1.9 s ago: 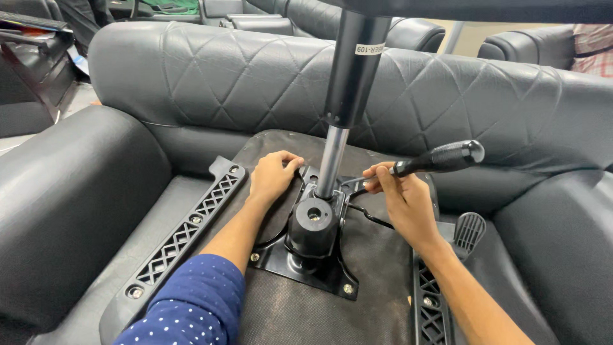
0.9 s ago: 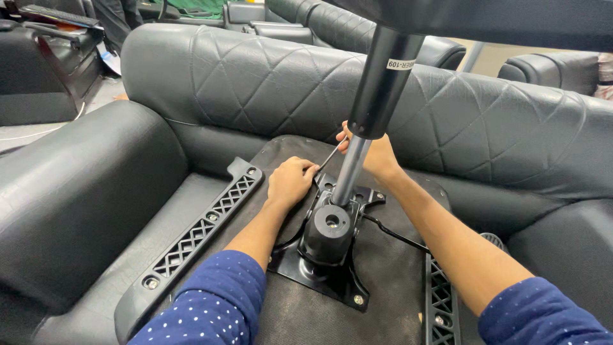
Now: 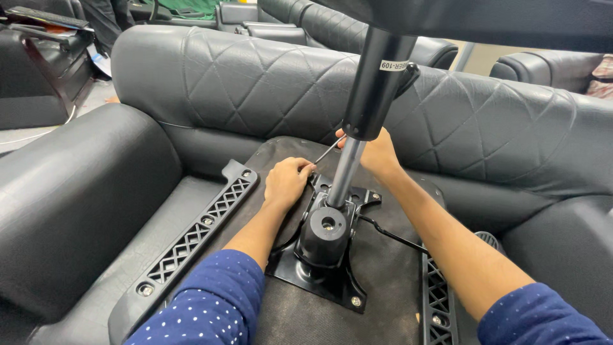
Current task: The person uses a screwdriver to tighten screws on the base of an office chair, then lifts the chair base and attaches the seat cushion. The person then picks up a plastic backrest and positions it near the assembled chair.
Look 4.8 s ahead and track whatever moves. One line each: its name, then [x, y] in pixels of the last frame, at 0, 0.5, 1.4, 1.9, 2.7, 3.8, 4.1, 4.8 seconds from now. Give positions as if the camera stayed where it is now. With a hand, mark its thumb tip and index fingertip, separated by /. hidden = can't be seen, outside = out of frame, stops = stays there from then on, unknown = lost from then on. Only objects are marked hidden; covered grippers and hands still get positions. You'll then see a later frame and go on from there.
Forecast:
black-handled screwdriver: [340, 140] [342, 112] [326, 105] [318, 106] [320, 104] [324, 108] [329, 106] [331, 106]
left hand: [313, 166]/[311, 166] [314, 174]/[309, 160] [310, 166]/[311, 158] [316, 157]/[315, 151] stops
right hand: [348, 134]/[344, 126] [331, 125]/[325, 118] [314, 130]/[314, 128] [310, 129]/[311, 127] [312, 126]/[311, 124] [317, 131]/[313, 126] [320, 130]/[319, 126] [323, 127]/[322, 119]

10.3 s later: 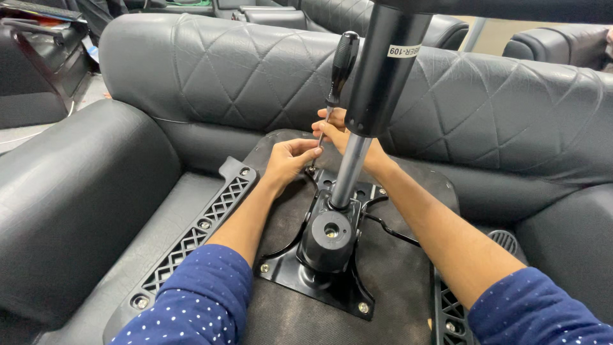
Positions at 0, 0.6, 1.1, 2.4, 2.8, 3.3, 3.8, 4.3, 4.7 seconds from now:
right hand: [322, 124]/[320, 116] [322, 125]/[322, 116] [321, 135]/[317, 126] [317, 130]/[314, 127] [317, 128]/[314, 126] [320, 127]/[319, 121] stops

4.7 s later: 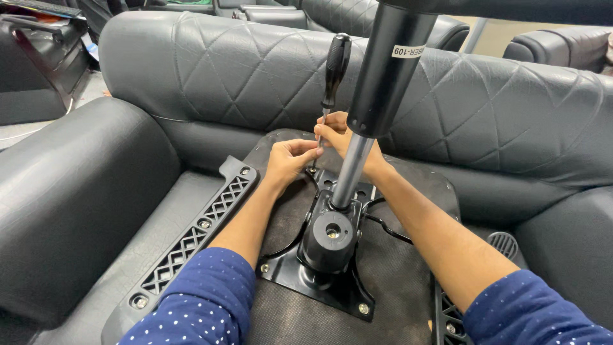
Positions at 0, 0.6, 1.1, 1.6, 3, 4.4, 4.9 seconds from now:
right hand: [320, 127]/[320, 122] [317, 129]/[321, 121] [320, 133]/[321, 123] [322, 131]/[324, 122] [324, 126]/[323, 116] [324, 120]/[321, 109] [317, 120]/[320, 121]

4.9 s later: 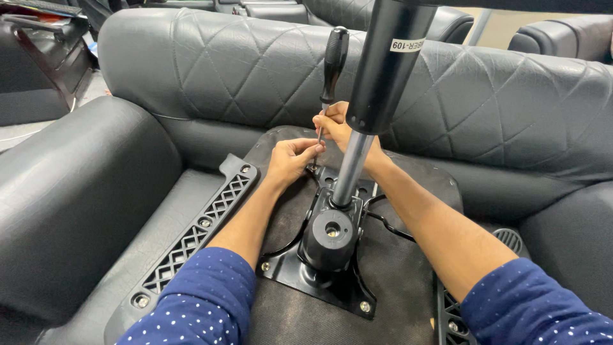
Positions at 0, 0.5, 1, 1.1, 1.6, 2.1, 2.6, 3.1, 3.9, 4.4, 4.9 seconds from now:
right hand: [317, 117]/[320, 118] [323, 123]/[318, 116] [322, 124]/[322, 114] [320, 123]/[318, 113] [319, 123]/[319, 119] [319, 115]/[316, 102] [319, 116]/[314, 108] [312, 115]/[311, 122] [327, 92]/[321, 77] [318, 96]/[328, 88] [327, 98]/[327, 86]

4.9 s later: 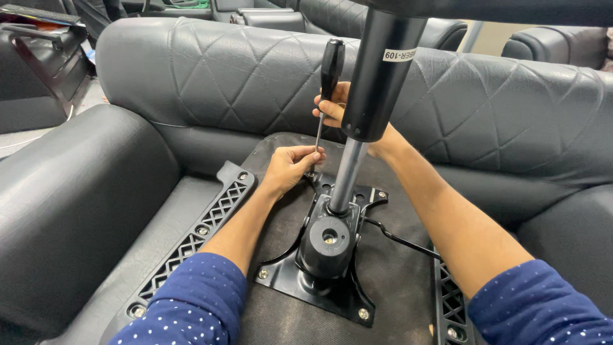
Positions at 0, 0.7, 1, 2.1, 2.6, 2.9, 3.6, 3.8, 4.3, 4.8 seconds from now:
right hand: [323, 105]/[323, 93] [322, 103]/[313, 87] [320, 104]/[314, 94] [318, 100]/[306, 83] [314, 101]/[305, 92] [308, 99]/[309, 89] [309, 77]/[340, 95] [316, 69]/[337, 101] [316, 78]/[320, 85] [321, 105]/[315, 81]

